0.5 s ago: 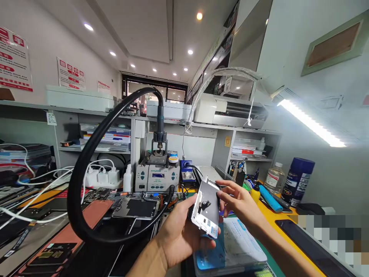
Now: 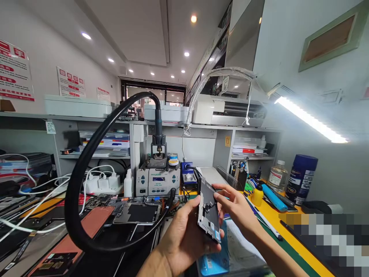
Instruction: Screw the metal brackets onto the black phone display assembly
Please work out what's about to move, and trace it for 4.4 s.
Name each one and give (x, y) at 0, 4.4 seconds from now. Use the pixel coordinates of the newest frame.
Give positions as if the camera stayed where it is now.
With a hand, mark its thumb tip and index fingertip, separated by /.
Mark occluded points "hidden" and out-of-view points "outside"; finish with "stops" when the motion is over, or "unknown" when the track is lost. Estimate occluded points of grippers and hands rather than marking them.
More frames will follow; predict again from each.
black phone display assembly: (209, 209) (203, 201)
left hand: (201, 196)/(220, 208) (219, 219)/(218, 203)

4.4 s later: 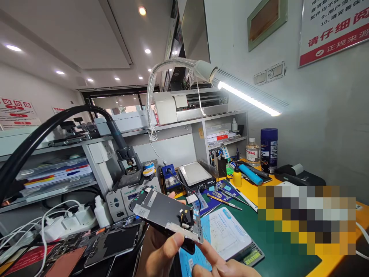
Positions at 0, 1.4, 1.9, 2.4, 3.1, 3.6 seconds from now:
black phone display assembly: (166, 215) hidden (170, 228) (170, 231) (167, 226) (171, 225)

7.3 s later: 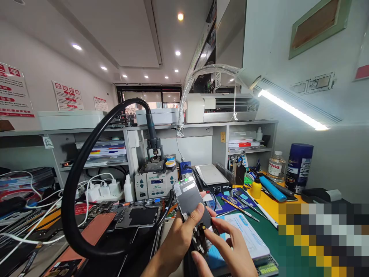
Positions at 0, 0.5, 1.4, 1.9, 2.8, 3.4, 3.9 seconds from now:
black phone display assembly: (193, 209) (192, 211) (194, 214) (194, 215) (212, 196) (211, 198) (208, 200)
left hand: (200, 202)/(199, 190) (196, 201)/(200, 191) (197, 202)/(202, 192) (198, 205)/(205, 193) (212, 223)/(219, 220) (196, 214)/(211, 212) (203, 213)/(211, 210)
right hand: (203, 249)/(203, 230) (201, 245)/(199, 229) (202, 237)/(199, 241) (201, 238)/(196, 236) (211, 217)/(209, 214) (209, 208)/(207, 218) (207, 210)/(206, 221)

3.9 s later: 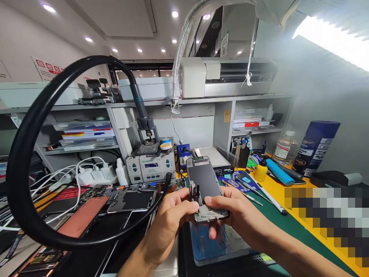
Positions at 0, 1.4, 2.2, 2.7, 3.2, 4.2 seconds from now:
left hand: (200, 203)/(210, 200) (206, 209)/(216, 204) (203, 198)/(210, 205) (209, 201)/(218, 206) (208, 199)/(212, 207) (206, 202)/(213, 199)
right hand: (205, 201)/(203, 212) (209, 204)/(207, 219) (213, 190)/(219, 195) (209, 200)/(205, 203) (213, 194)/(214, 203) (213, 205)/(208, 200)

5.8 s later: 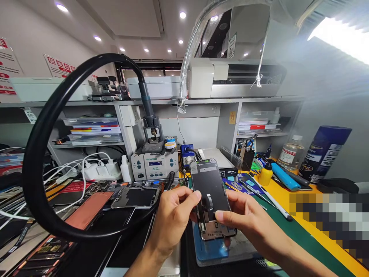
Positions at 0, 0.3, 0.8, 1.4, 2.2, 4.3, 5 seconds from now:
black phone display assembly: (212, 198) (213, 200) (217, 190) (219, 187) (218, 188) (213, 201) (219, 190)
left hand: (201, 190)/(198, 210) (202, 190)/(201, 211) (210, 205)/(218, 209) (217, 211)/(219, 210) (213, 204)/(216, 217) (186, 186)/(201, 210) (216, 208)/(219, 197)
right hand: (215, 214)/(206, 208) (216, 214)/(208, 208) (220, 206)/(211, 201) (224, 203)/(213, 198) (223, 207)/(213, 202) (217, 218)/(206, 211) (221, 212)/(213, 198)

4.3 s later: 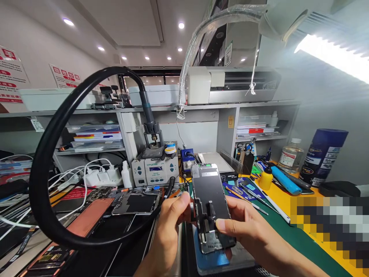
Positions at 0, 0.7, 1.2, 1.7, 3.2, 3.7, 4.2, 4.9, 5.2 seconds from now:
black phone display assembly: (212, 206) (218, 195) (216, 197) (216, 197) (215, 208) stops
left hand: (185, 192)/(201, 216) (214, 213)/(218, 202) (213, 206)/(215, 212) (211, 205)/(208, 219) (212, 210)/(208, 226) (213, 210)/(210, 226) (213, 214)/(221, 215) (216, 214)/(219, 223) (210, 216)/(220, 210)
right hand: (215, 224)/(206, 217) (220, 218)/(212, 203) (219, 217)/(210, 199) (219, 217)/(209, 197) (217, 221)/(207, 213) (218, 220)/(210, 215) (214, 220)/(210, 217) (215, 221)/(209, 214) (216, 217)/(211, 217)

